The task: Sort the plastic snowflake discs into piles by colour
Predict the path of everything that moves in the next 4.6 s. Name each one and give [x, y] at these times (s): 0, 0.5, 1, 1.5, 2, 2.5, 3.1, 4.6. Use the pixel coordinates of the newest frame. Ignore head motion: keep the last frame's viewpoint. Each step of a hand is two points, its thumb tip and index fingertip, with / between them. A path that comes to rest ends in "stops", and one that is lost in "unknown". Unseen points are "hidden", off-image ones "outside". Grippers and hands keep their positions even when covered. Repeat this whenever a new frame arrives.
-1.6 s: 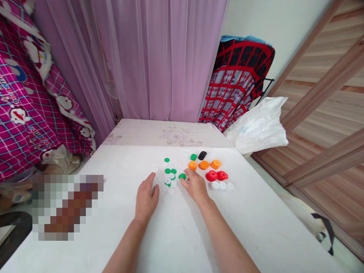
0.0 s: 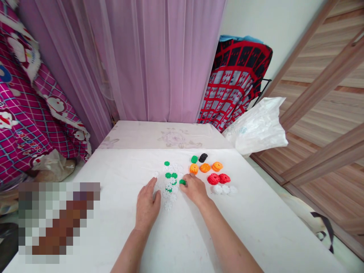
green snowflake disc: [183, 182] [195, 158] [195, 158] [195, 158] [195, 158] [195, 158] [195, 158] hidden
green snowflake disc: [173, 182] [173, 182] [173, 182] [173, 182] [173, 182] [173, 182] [173, 182] [195, 158]
left hand: [157, 191]/[157, 179] [157, 191]/[157, 179] [157, 191]/[156, 179] [156, 191]/[156, 178] [156, 191]/[156, 179] [161, 195]/[165, 188] [160, 195]/[165, 188] [155, 189]/[159, 184]
right hand: [183, 185]/[183, 183] [197, 159]/[198, 159] [197, 158]/[198, 156] [181, 181]/[178, 175] [166, 187]/[162, 185] [180, 186]/[177, 182] [174, 184]/[173, 178] [170, 164]/[168, 160]

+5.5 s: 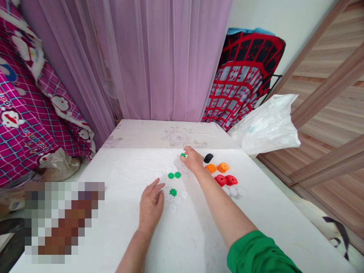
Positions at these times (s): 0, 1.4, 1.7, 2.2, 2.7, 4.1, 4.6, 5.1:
green snowflake disc: [184, 155] [200, 158] [200, 158] hidden hidden hidden hidden hidden
green snowflake disc: [177, 175] [178, 175] [177, 175] [200, 158] [201, 158] [200, 158] [200, 158] hidden
green snowflake disc: [171, 176] [171, 176] [171, 176] [171, 176] [171, 176] [178, 172] [205, 157] [201, 157]
right hand: [182, 156]/[183, 150] [182, 175]/[179, 173] [178, 177]/[176, 172] [201, 160]/[201, 151] [203, 158]/[201, 150] [178, 174]/[178, 167] [206, 159]/[206, 151] [203, 157]/[202, 151]

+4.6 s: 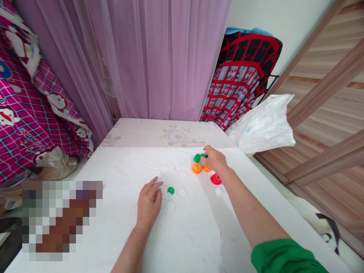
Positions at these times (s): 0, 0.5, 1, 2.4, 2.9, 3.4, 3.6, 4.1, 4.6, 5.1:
green snowflake disc: [171, 190] [171, 190] [171, 190] [201, 154] [198, 156] [198, 155] hidden hidden hidden hidden
right hand: [203, 157]/[204, 150] [200, 156]/[200, 150] [179, 183]/[177, 182] [204, 154]/[203, 154] [206, 156]/[203, 155] [205, 158]/[202, 152] [200, 159]/[199, 152] [198, 159]/[196, 155] [196, 158]/[196, 156] [194, 155]/[195, 153]

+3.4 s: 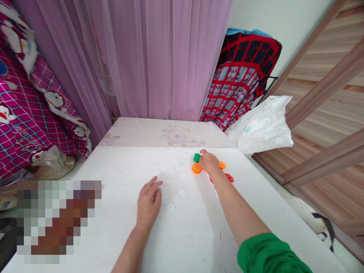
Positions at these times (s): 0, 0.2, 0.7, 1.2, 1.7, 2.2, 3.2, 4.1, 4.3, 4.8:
bunch of white snowflake discs: [172, 186] [172, 186] [172, 186] [172, 186] [172, 186] [166, 192] [177, 197] [182, 198] [181, 198] [172, 195]
left hand: [158, 189]/[162, 183] [158, 189]/[163, 183] [158, 189]/[163, 183] [158, 189]/[163, 183] [157, 189]/[162, 183] [153, 186]/[156, 177] [175, 206]/[168, 184] [172, 200]/[166, 184] [170, 199]/[164, 185] [167, 195]/[165, 184]
right hand: [204, 158]/[201, 152] [200, 159]/[199, 152] [198, 159]/[195, 155] [196, 158]/[195, 156] [194, 155]/[194, 153] [164, 178]/[163, 172] [185, 198]/[178, 191] [192, 204]/[188, 198] [184, 206]/[186, 195] [195, 189]/[193, 185]

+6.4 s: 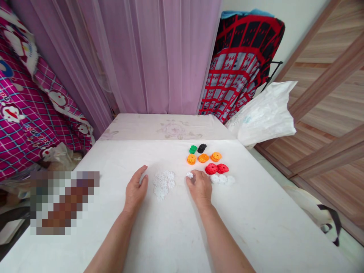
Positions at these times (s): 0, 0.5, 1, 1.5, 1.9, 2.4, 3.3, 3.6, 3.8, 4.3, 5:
white snowflake disc: hidden hidden [173, 179] [190, 174] [190, 175] [191, 175] hidden hidden hidden hidden hidden
white snowflake disc: hidden hidden hidden hidden hidden hidden [173, 184] [188, 174] stops
right hand: [190, 177]/[191, 174] [191, 177]/[191, 173] [171, 178]/[171, 173] [188, 177]/[191, 170] [190, 179]/[191, 171] [190, 177]/[192, 170] [174, 187]/[173, 182] [188, 177]/[191, 173] stops

